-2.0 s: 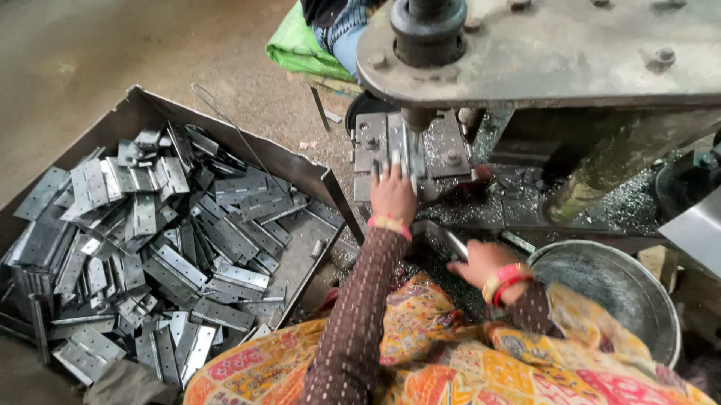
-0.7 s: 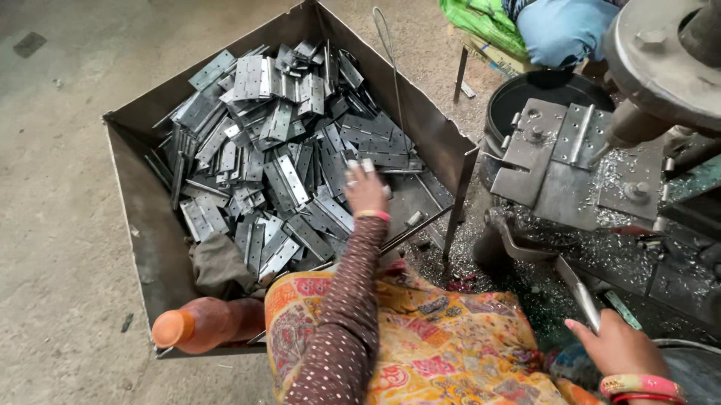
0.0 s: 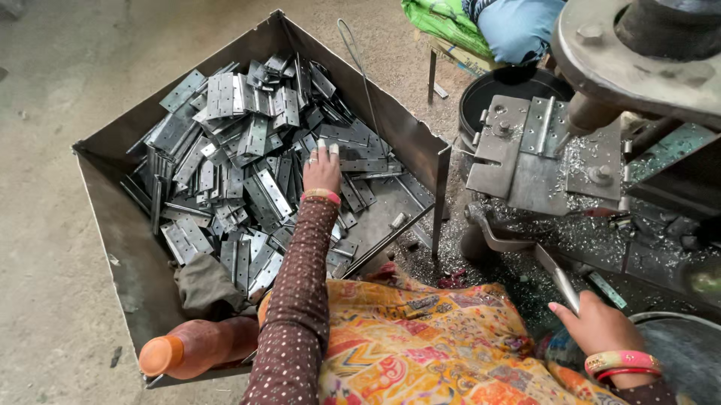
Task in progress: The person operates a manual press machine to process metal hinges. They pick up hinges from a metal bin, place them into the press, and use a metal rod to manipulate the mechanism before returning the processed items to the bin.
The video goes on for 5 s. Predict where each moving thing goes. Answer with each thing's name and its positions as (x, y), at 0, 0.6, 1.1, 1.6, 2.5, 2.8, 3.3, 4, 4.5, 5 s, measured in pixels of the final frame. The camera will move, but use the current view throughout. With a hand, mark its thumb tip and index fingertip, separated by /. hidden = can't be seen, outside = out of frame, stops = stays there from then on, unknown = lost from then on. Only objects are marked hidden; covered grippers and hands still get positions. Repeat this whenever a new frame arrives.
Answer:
bent metal press lever: (554, 273) (557, 271) (544, 274) (539, 278) (550, 271) (536, 288) (546, 287) (539, 274) (581, 281) (562, 268)
steel hinge: hidden (320, 167) (367, 195) (538, 188) (537, 178) (540, 163) (541, 144) (538, 124) (548, 221) (525, 174)
left hand: (333, 163)/(332, 146) (341, 187)/(340, 171) (357, 213)/(363, 195) (540, 240)/(554, 218) (537, 231)/(532, 198) (539, 193)/(527, 172) (531, 185)/(527, 181) (521, 162)/(520, 159) (529, 232)/(528, 219) (518, 203)/(512, 179)
right hand: (554, 304)/(584, 311) (558, 306)/(587, 313) (545, 307)/(571, 312) (541, 311)/(568, 311) (547, 303)/(574, 303) (543, 323)/(566, 331) (543, 320)/(567, 326) (538, 319)/(562, 321) (565, 288)/(616, 268) (559, 289)/(591, 273)

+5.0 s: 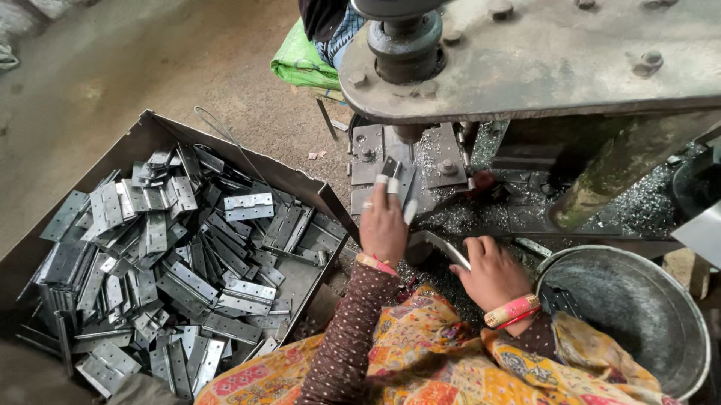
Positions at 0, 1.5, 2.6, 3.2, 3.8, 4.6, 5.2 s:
bent metal press lever: (448, 249) (454, 251) (465, 263) (466, 262) (455, 263) (457, 261) (459, 256)
steel hinge: (397, 182) (406, 158) (403, 143) (403, 143) (403, 143) (403, 143) hidden
steel hinge: (288, 228) (288, 228) (278, 226) (290, 221) (401, 201) (407, 184) (405, 165)
left hand: (403, 207)/(393, 189) (409, 188)/(406, 191) (311, 212)/(298, 206) (282, 238)/(282, 226) (411, 220)/(390, 208) (421, 210)/(408, 206) (409, 194)/(406, 187)
right hand: (453, 267)/(469, 245) (461, 283)/(481, 273) (475, 296)/(498, 291) (477, 294)/(500, 290) (464, 299)/(487, 290) (467, 296)/(488, 287) (466, 292)/(488, 283)

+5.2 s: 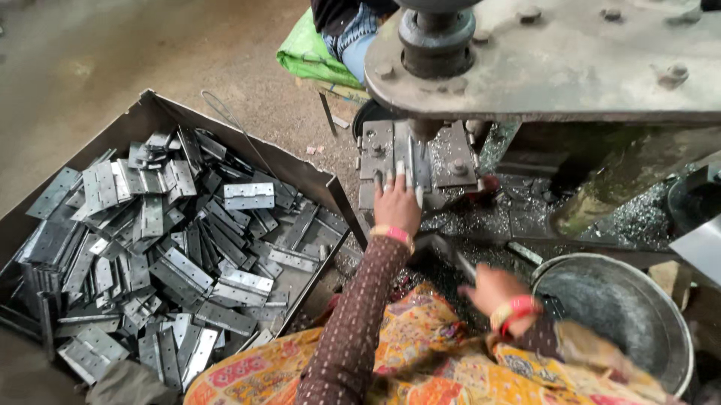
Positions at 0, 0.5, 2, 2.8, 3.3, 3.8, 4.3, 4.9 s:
steel hinge: (411, 163) (412, 154) (397, 187) (413, 184) (414, 180) (410, 165) (413, 149) (410, 140)
left hand: (412, 192)/(408, 185) (409, 194)/(407, 194) (406, 220)/(389, 193) (424, 206)/(410, 208) (413, 212)/(408, 203) (414, 198)/(407, 192) (415, 197)/(413, 197) (405, 198)/(405, 188)
right hand: (461, 292)/(482, 283) (458, 293)/(481, 284) (454, 266)/(478, 243) (458, 287)/(477, 276) (464, 295)/(482, 291) (461, 298)/(479, 295) (460, 302)/(481, 299) (464, 299)/(486, 301)

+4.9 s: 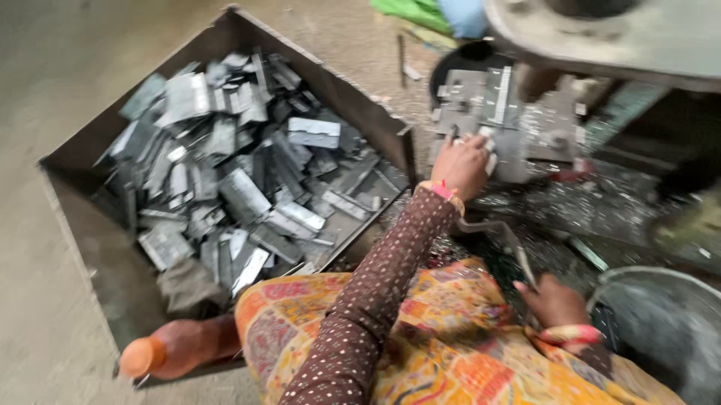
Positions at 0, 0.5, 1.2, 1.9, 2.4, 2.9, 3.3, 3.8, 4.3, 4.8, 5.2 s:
bent metal press lever: (516, 247) (523, 242) (515, 243) (517, 232) (514, 250) (518, 242) (515, 246) (518, 238) (520, 234) (526, 234) (518, 234)
steel hinge: (347, 205) (344, 203) (343, 182) (499, 164) (502, 148) (505, 117) (503, 116) (503, 100) (498, 136) (510, 148) (479, 150)
left hand: (479, 166)/(481, 155) (344, 212)/(349, 199) (341, 198)/(348, 177) (502, 199)/(483, 179) (489, 178)/(485, 163) (489, 164)/(484, 158) (492, 153)/(487, 153) (486, 141)/(484, 142) (487, 189)/(490, 173) (499, 160)/(493, 146) (480, 182)/(467, 158)
right hand: (517, 284)/(540, 291) (527, 276)/(555, 279) (519, 276)/(543, 278) (518, 268)/(543, 263) (521, 284)/(541, 282) (521, 283)/(543, 288) (521, 280)/(540, 280) (520, 272)/(546, 274) (524, 257)/(555, 261) (526, 252)/(553, 249) (519, 268)/(549, 262)

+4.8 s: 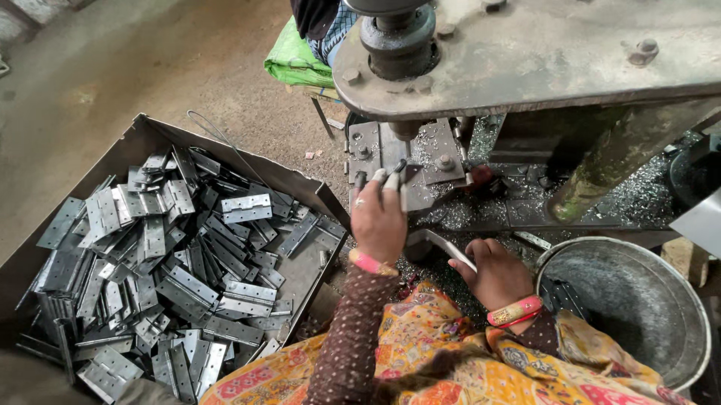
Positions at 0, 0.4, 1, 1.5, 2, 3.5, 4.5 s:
bent metal press lever: (448, 246) (448, 246) (452, 253) (455, 260) (455, 250) (467, 244) (454, 252)
steel hinge: (403, 180) (388, 184) (403, 177) (403, 166) (402, 141) (398, 134) (398, 134)
left hand: (403, 190)/(394, 180) (400, 210)/(384, 192) (405, 206)/(401, 200) (405, 202)/(400, 188) (409, 190)/(406, 190) (299, 239)/(293, 232) (354, 230)/(351, 215)
right hand: (452, 262)/(474, 254) (457, 277)/(480, 265) (465, 288)/(483, 276) (464, 287)/(483, 279) (465, 287)/(485, 281) (480, 277)/(506, 270) (466, 282)/(488, 275)

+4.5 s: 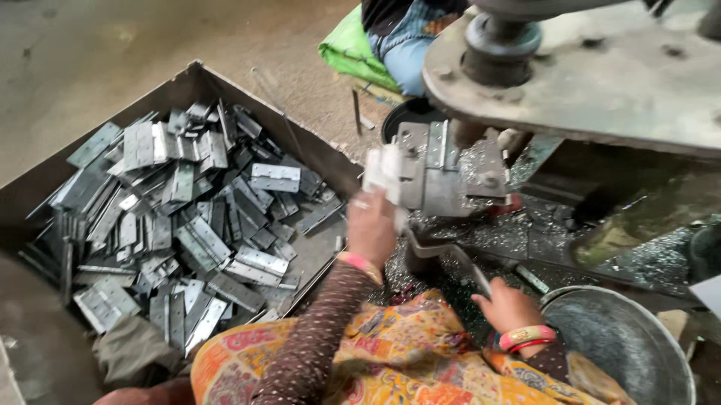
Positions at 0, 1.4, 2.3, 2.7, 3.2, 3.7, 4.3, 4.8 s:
steel hinge: (384, 174) (448, 174) (450, 157) (446, 151) (452, 137) (453, 208) (425, 184) (446, 180)
left hand: (387, 221)/(386, 206) (448, 201)/(442, 191) (442, 185)/(439, 188) (442, 191)/(437, 188) (442, 174)/(440, 172) (446, 228)/(446, 211) (434, 206)/(411, 193) (451, 203)/(438, 193)
right hand: (475, 296)/(497, 294) (477, 307)/(494, 309) (479, 295)/(502, 288) (475, 297)/(496, 289) (474, 302)/(492, 303) (474, 284)/(498, 282) (471, 284)/(494, 278) (476, 300)/(494, 300)

